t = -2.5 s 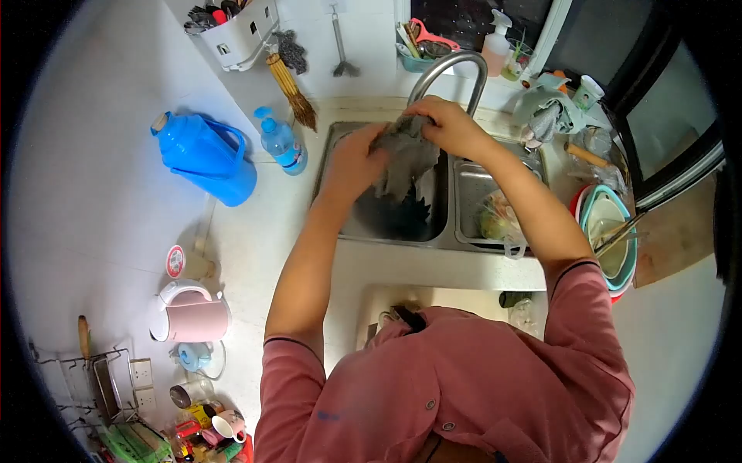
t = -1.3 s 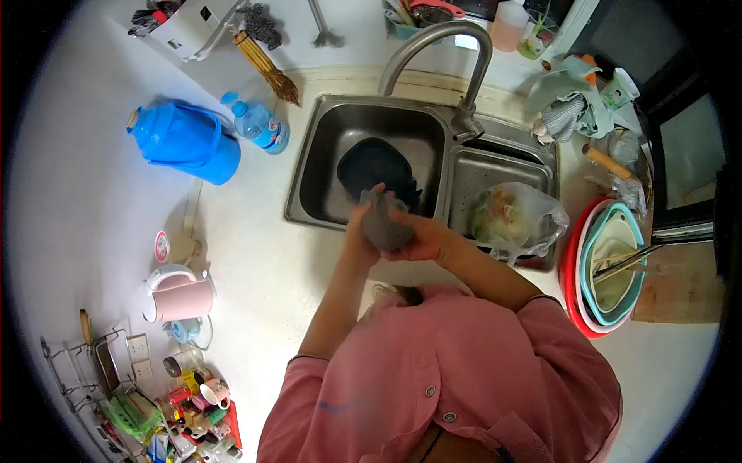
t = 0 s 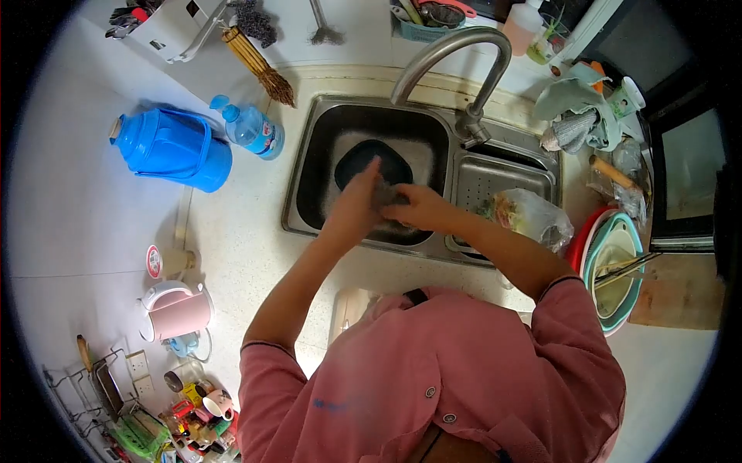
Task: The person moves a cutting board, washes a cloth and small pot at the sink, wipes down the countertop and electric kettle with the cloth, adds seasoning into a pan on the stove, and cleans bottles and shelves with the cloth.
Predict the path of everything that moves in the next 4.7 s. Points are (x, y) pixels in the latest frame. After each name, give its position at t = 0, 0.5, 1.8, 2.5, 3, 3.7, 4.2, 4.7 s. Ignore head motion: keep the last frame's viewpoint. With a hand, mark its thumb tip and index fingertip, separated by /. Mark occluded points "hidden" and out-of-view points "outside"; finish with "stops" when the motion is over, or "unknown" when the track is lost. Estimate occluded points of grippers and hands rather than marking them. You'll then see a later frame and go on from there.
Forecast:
gray cleaning cloth: (386, 197) (407, 242) (377, 153) (369, 158) (387, 205) (289, 253) (245, 381) (232, 400)
left hand: (385, 210)/(379, 169) (393, 236)/(418, 223) (384, 159)/(378, 150) (393, 167)/(385, 165) (370, 196)/(370, 187) (259, 301)/(260, 289) (238, 386)/(230, 379) (220, 414)/(212, 409)
right hand: (382, 213)/(384, 203) (390, 207)/(392, 236) (377, 147)/(379, 140) (375, 145)/(373, 140) (405, 203)/(401, 188) (295, 242)/(291, 237) (246, 380)/(232, 366) (235, 379)/(220, 365)

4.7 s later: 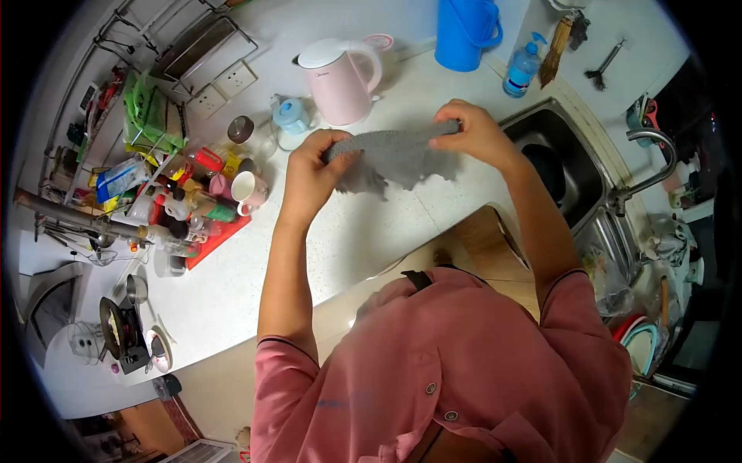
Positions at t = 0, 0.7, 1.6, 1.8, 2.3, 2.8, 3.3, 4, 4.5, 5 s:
gray cleaning cloth: (392, 157) (422, 136) (425, 110) (417, 110) (423, 165) (419, 189) (458, 136) (416, 105) (406, 150) (487, 179)
left hand: (354, 155)/(348, 144) (359, 123)/(357, 109) (368, 124)/(362, 112) (357, 122)/(353, 112) (367, 162)/(370, 152) (416, 219)/(417, 205) (424, 193)/(428, 184) (399, 112)/(402, 106) (388, 164)/(388, 149) (397, 207)/(401, 197)
right hand: (435, 144)/(431, 123) (467, 128)/(463, 114) (473, 71)/(467, 71) (469, 82)/(464, 83) (454, 124)/(453, 123) (409, 198)/(411, 175) (456, 132)/(457, 112) (394, 124)/(394, 98) (394, 169)/(390, 149) (486, 179)/(489, 163)

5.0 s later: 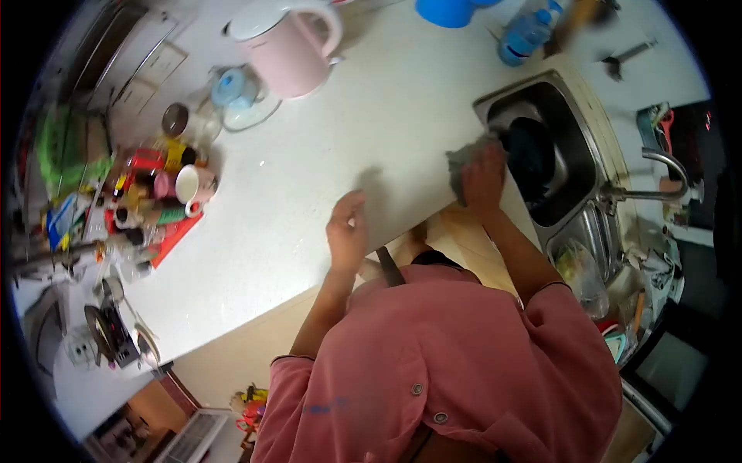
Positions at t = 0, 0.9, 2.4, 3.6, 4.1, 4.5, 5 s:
gray cleaning cloth: (470, 169) (267, 260) (370, 184) (327, 17) (326, 87) (302, 58) (292, 46)
pink electric kettle: (285, 49) (285, 49) (285, 49) (285, 49) (276, 40) (265, 40) (254, 51)
left hand: (358, 208)/(362, 196) (277, 280)/(275, 268) (302, 232)/(296, 215) (300, 74)/(301, 63) (301, 64)/(289, 53) (276, 73)/(261, 66) (237, 90)/(232, 84)
right hand: (468, 169)/(474, 150) (278, 272)/(257, 267) (366, 189)/(369, 175) (336, 10)/(336, 1) (327, 67)/(310, 72) (297, 59)/(303, 32) (291, 42)/(294, 22)

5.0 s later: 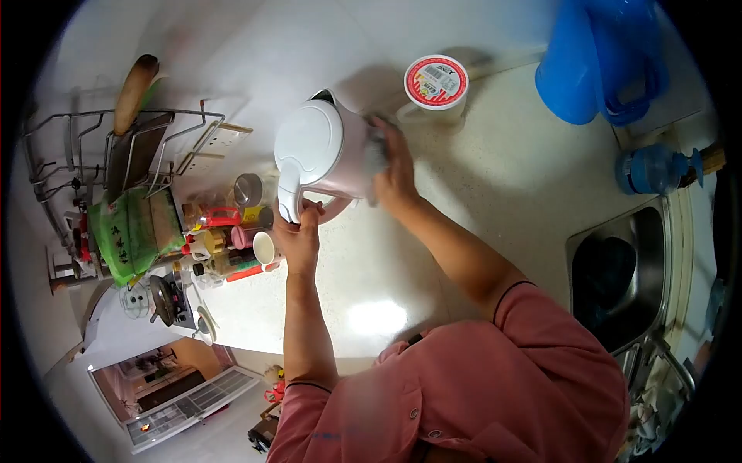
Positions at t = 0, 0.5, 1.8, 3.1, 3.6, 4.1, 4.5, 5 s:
gray cleaning cloth: (374, 156) (376, 151) (286, 232) (361, 202) (373, 196) (388, 193) (339, 206) (407, 213)
pink electric kettle: (329, 150) (326, 151) (259, 210) (359, 138) (333, 149) (333, 152) (337, 150) (341, 150)
left hand: (309, 207)/(304, 195) (312, 209)/(305, 197) (297, 231)/(298, 201) (338, 190)/(329, 180) (398, 205)/(407, 183) (417, 199)/(420, 186) (347, 204)/(351, 197) (401, 222)/(397, 202)
right hand: (374, 151)/(379, 118) (376, 145)/(373, 116) (291, 264)/(267, 254) (394, 130)/(386, 101) (366, 124)/(353, 114) (362, 130)/(348, 119) (367, 124)/(348, 116) (369, 122)/(350, 111)

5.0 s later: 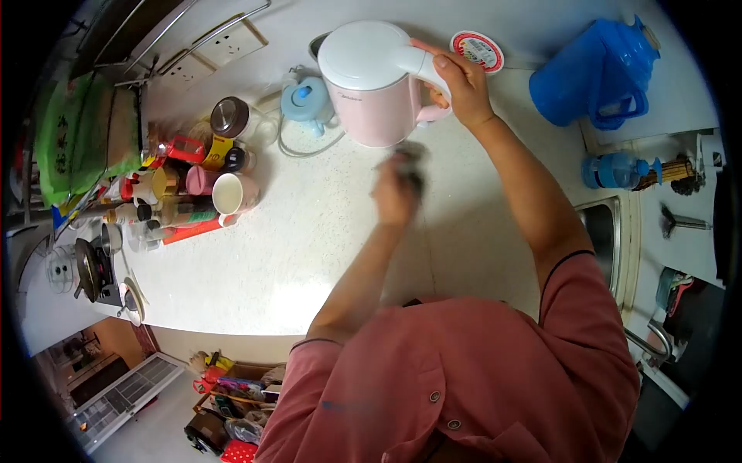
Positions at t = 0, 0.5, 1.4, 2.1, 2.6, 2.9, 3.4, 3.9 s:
gray cleaning cloth: (407, 169) (378, 176) hidden (309, 282) (355, 252) (356, 249) (336, 251) (230, 202)
pink and white mug: (234, 196) (234, 196) (234, 196) (234, 196) (244, 195) (315, 189) (350, 171) (350, 171)
left hand: (398, 178)/(400, 155) (364, 176)/(359, 163) (409, 192)/(419, 186) (230, 246)/(213, 233) (246, 220)/(250, 226) (302, 219)/(305, 212) (300, 235)/(298, 218) (227, 281)/(225, 269)
right hand: (438, 58)/(411, 46) (438, 78)/(454, 46) (390, 239)/(381, 223) (318, 312)/(302, 293) (344, 266)/(345, 248) (344, 267)/(346, 247) (329, 277)/(323, 257) (233, 213)/(226, 190)

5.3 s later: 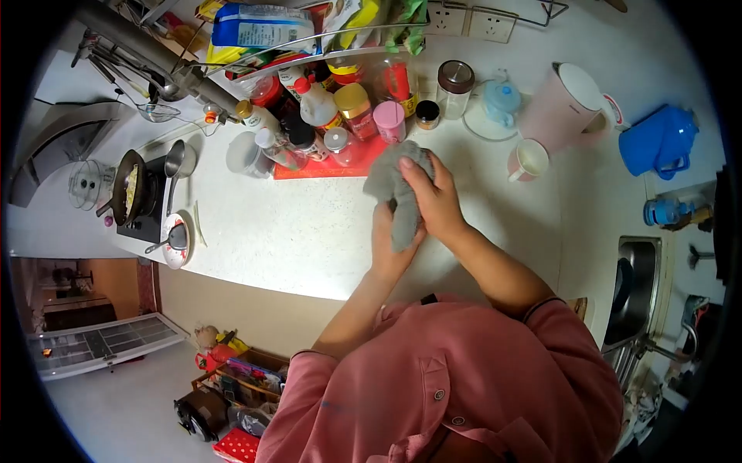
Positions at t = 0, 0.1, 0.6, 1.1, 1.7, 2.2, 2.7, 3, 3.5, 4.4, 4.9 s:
gray cleaning cloth: (398, 185) (397, 189) (383, 221) (392, 216) (437, 214) (435, 213) (420, 212) (434, 195) (459, 129) (445, 156) (439, 168)
black-capped bottle with green label: (392, 203) (394, 209) (396, 206) (404, 204) (410, 212) (371, 172) (368, 136) stops
left hand: (425, 225)/(405, 196) (426, 224)/(401, 191) (412, 232)/(399, 206) (416, 225)/(394, 196) (420, 231)/(394, 198) (404, 187)/(368, 161) (394, 147)/(360, 125) (392, 140)/(357, 120) (380, 166)/(350, 140) (378, 181)/(363, 158) (379, 173)/(359, 149)
right hand: (401, 166)/(402, 160) (401, 195)/(413, 165) (390, 232)/(381, 195) (403, 231)/(392, 187) (433, 213)/(427, 208) (436, 219)/(439, 203) (423, 226)/(418, 202) (436, 204)/(435, 182) (457, 122)/(479, 96) (438, 149)/(443, 140) (421, 122)/(437, 104)

